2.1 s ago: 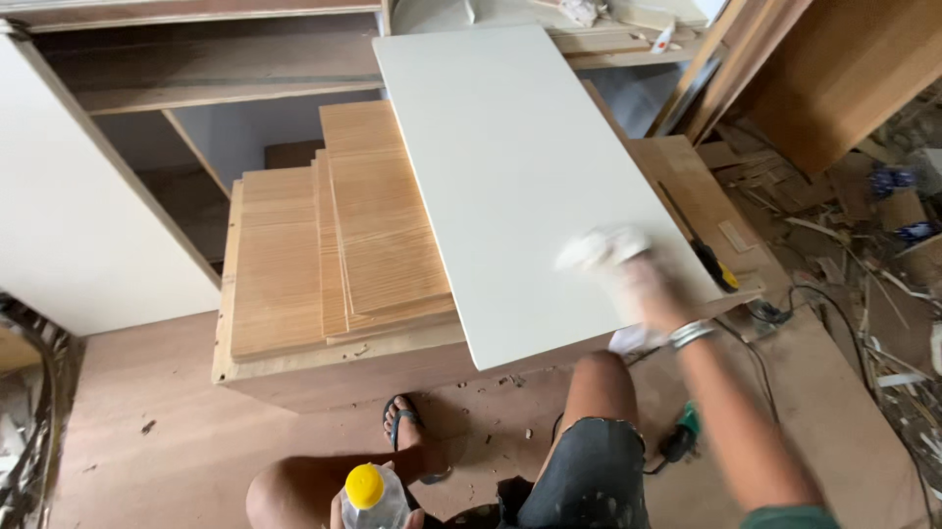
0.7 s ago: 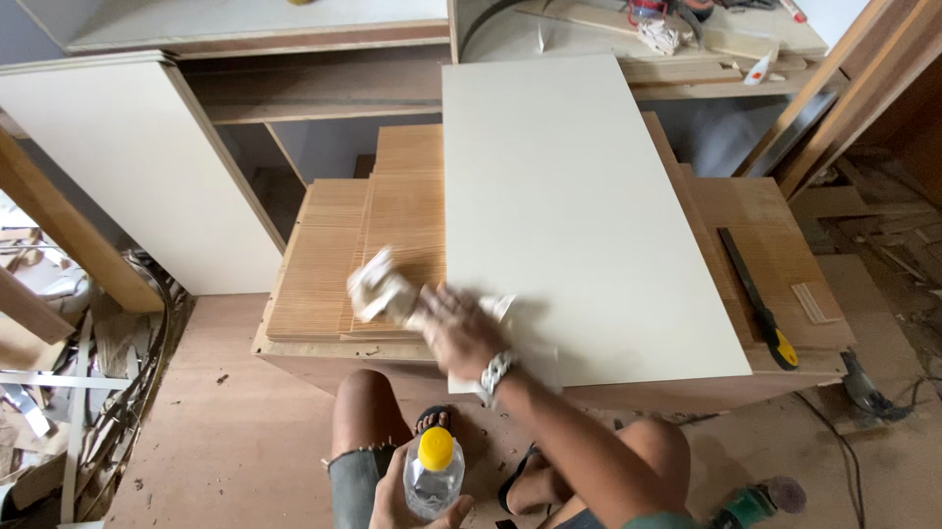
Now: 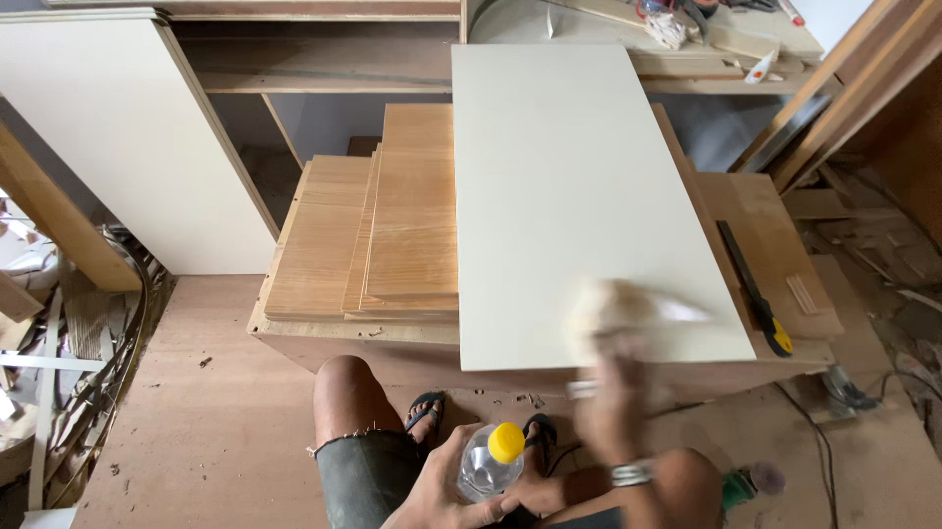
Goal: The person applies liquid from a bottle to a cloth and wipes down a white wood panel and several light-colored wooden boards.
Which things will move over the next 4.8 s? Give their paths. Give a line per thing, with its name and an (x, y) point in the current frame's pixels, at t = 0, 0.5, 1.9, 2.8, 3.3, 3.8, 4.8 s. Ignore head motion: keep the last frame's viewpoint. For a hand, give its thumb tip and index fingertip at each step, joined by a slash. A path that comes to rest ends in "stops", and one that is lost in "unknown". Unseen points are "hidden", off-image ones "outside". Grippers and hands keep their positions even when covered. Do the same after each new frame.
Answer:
clear plastic bottle with yellow cap: (492, 461) (415, 485) (452, 469) (464, 464) (455, 463) (429, 450) (427, 429)
white cloth rag: (615, 312) (433, 393) (536, 482) (530, 438) (503, 480) (511, 462) (501, 472)
left hand: (509, 503)/(498, 434) (438, 513)/(443, 447) (437, 522)/(465, 472) (461, 500)/(464, 443) (466, 496)/(441, 442) (456, 479)/(436, 422) (421, 429)/(429, 419)
right hand: (607, 371)/(605, 332) (472, 502)/(456, 461) (545, 470)/(538, 472) (517, 458)/(523, 439) (530, 463)/(538, 440) (527, 451)/(525, 426) (529, 446)/(524, 423)

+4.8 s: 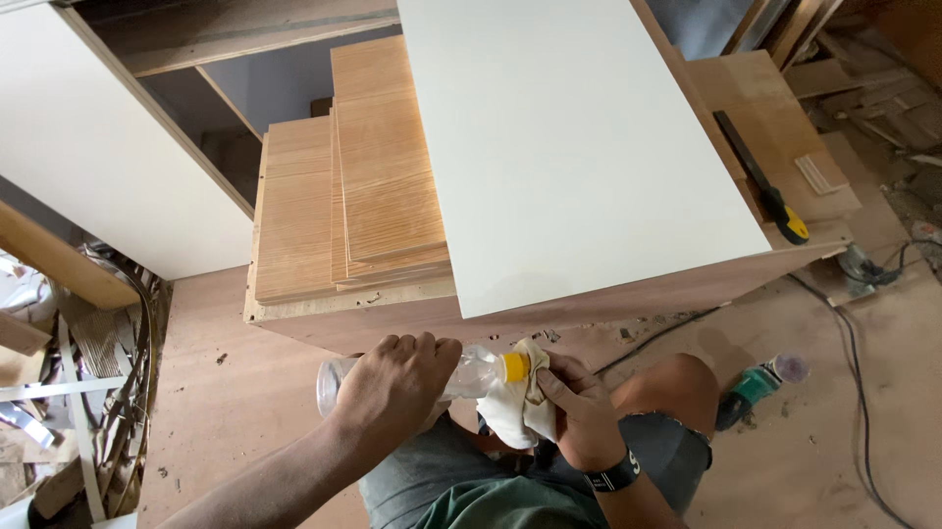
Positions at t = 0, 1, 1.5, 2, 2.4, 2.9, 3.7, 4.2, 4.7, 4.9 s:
clear plastic bottle with yellow cap: (434, 378) (437, 372) (255, 249) (265, 232) stops
white cloth rag: (520, 406) (527, 394) (684, 337) (656, 248) (574, 293) (577, 270) (531, 319) (534, 330) (526, 321) (485, 335)
left hand: (430, 378)/(435, 368) (468, 392)/(443, 347) (294, 241)/(248, 251) (309, 244)/(241, 237) (437, 210)/(416, 183) (474, 189)/(443, 160) (448, 180)/(446, 154) (446, 181)/(447, 157) (444, 184)/(445, 159) (452, 191)/(443, 159)
right hand: (543, 376)/(535, 355) (558, 374)/(552, 355) (729, 299)/(742, 296) (604, 242)/(593, 231) (574, 253)/(558, 241) (577, 256)/(563, 241) (532, 264)/(529, 253) (495, 231)/(488, 231) (537, 272)/(521, 265) (516, 300)/(495, 292)

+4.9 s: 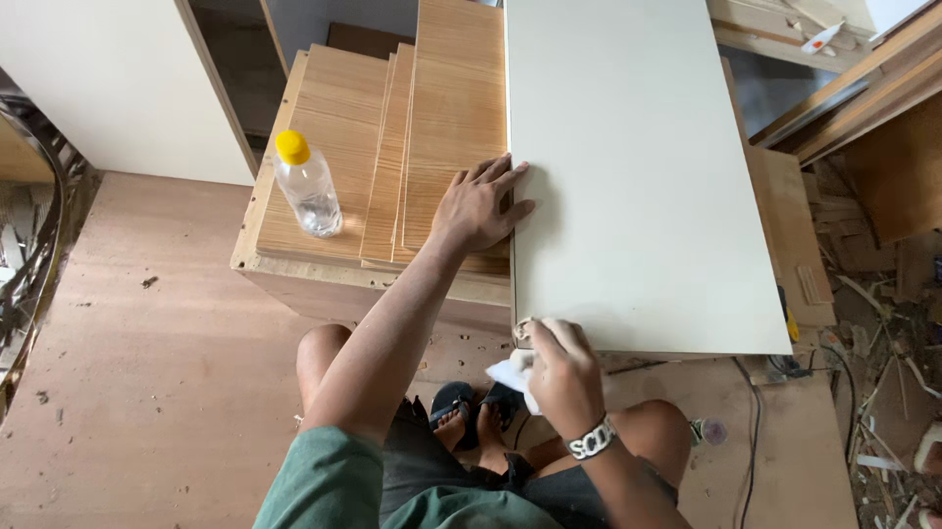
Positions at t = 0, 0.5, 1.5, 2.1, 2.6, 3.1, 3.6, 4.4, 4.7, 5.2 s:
white cloth rag: (520, 364) (541, 362) (544, 374) (517, 373) (508, 363) (482, 345) (566, 337) (610, 369) (585, 358) (615, 379)
left hand: (531, 206)/(526, 167) (532, 208)/(526, 165) (532, 204)/(526, 166) (532, 207)/(526, 164) (532, 208)/(527, 165) (528, 207)/(525, 163) (525, 232)/(521, 195) (544, 309)/(516, 329) (534, 317)/(526, 341) (524, 319)/(526, 338)
right hand: (560, 338)/(544, 324) (558, 349)/(540, 342) (603, 367)/(589, 352) (535, 342)/(525, 336) (528, 304)/(530, 314) (539, 337)/(536, 332) (576, 343)/(562, 326) (670, 358)/(664, 341) (594, 346)/(583, 344) (580, 341)/(569, 331)

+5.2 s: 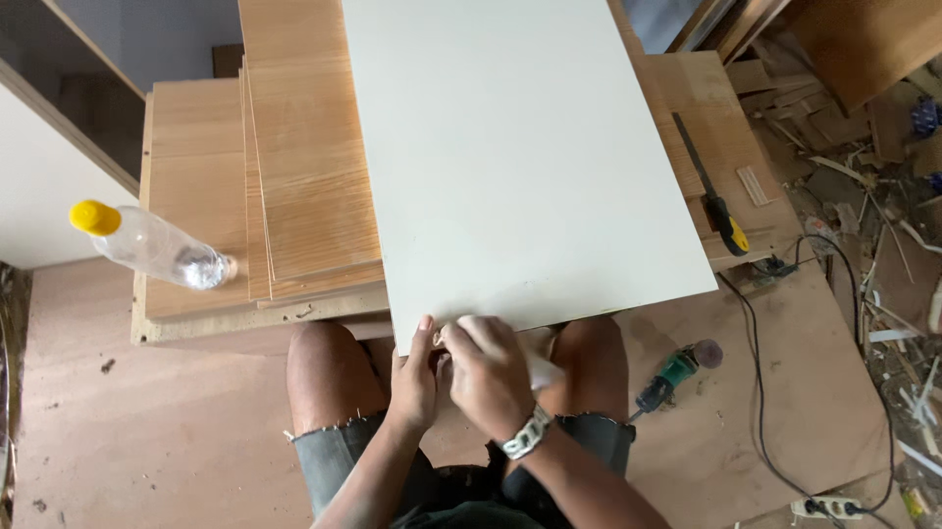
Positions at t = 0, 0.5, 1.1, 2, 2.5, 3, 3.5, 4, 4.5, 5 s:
white cloth rag: (527, 361) (525, 330) (469, 357) (484, 359) (454, 365) (466, 369) (444, 344) (500, 366) (508, 361) (496, 363)
left hand: (429, 323)/(436, 342) (405, 358)/(442, 346) (411, 339)/(435, 321) (427, 350)/(426, 350) (412, 364)/(431, 349) (420, 345)/(437, 341) (421, 337)/(434, 338) (422, 341)/(419, 367) (428, 341)/(426, 371) (437, 344)/(461, 353)
right hand: (483, 332)/(468, 325) (533, 316)/(499, 289) (496, 298)/(476, 287) (520, 305)/(508, 286) (476, 351)/(470, 329) (487, 353)/(472, 333) (477, 346)/(461, 334) (517, 339)/(509, 321) (546, 326)/(543, 323) (535, 332)/(530, 325)

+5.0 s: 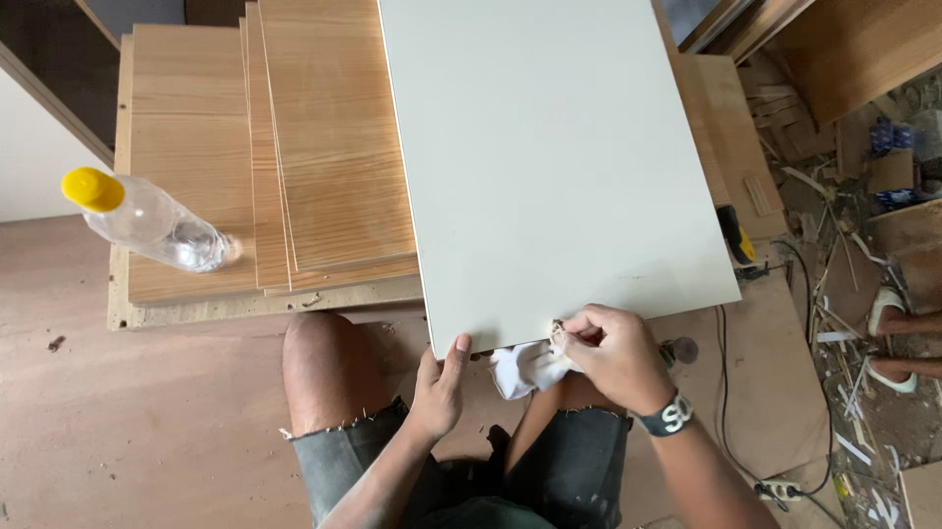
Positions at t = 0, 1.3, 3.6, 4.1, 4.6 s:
clear plastic bottle with yellow cap: (150, 222) (150, 222) (411, 416) (489, 428) (534, 433)
white cloth rag: (530, 364) (473, 426) (612, 429) (647, 499) (581, 474)
left hand: (466, 341)/(486, 350) (510, 433)/(503, 413) (363, 380)/(402, 354) (513, 462)/(541, 392) (553, 426)/(581, 412)
right hand: (573, 335)/(567, 328) (549, 402)/(541, 381) (618, 460)/(615, 417) (680, 504)/(662, 457) (646, 443)/(624, 398)

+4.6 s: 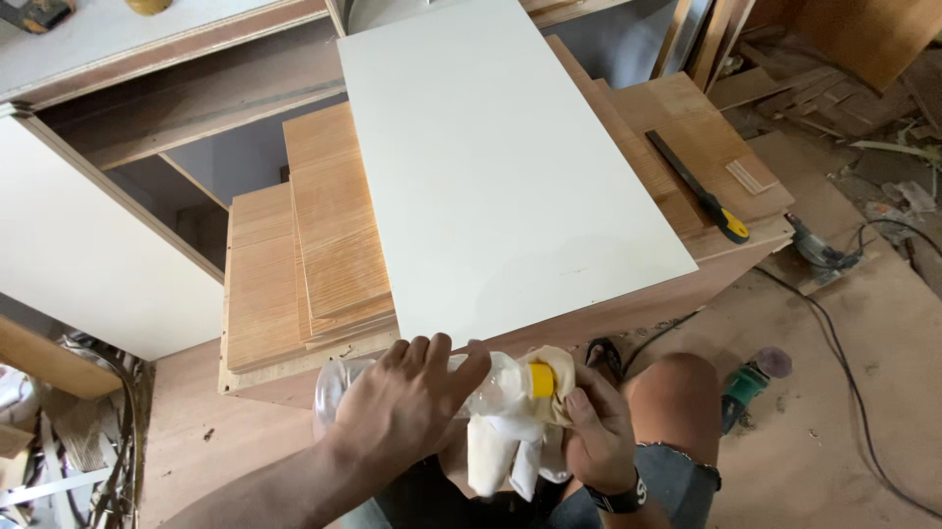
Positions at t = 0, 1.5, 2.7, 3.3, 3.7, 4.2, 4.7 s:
clear plastic bottle with yellow cap: (445, 386) (246, 352) (235, 254) stops
white cloth rag: (518, 433) (638, 372) (633, 299) (597, 349) (634, 323) (647, 307) (656, 337)
left hand: (453, 376)/(474, 361) (322, 349)/(252, 346) (437, 217)/(404, 193) (439, 202)/(407, 184) stops
right hand: (573, 397)/(552, 363) (663, 381)/(659, 373) (625, 295)/(620, 274) (639, 293)/(634, 291) (676, 284)/(679, 275) (669, 282)/(665, 269) (685, 286)/(688, 269)

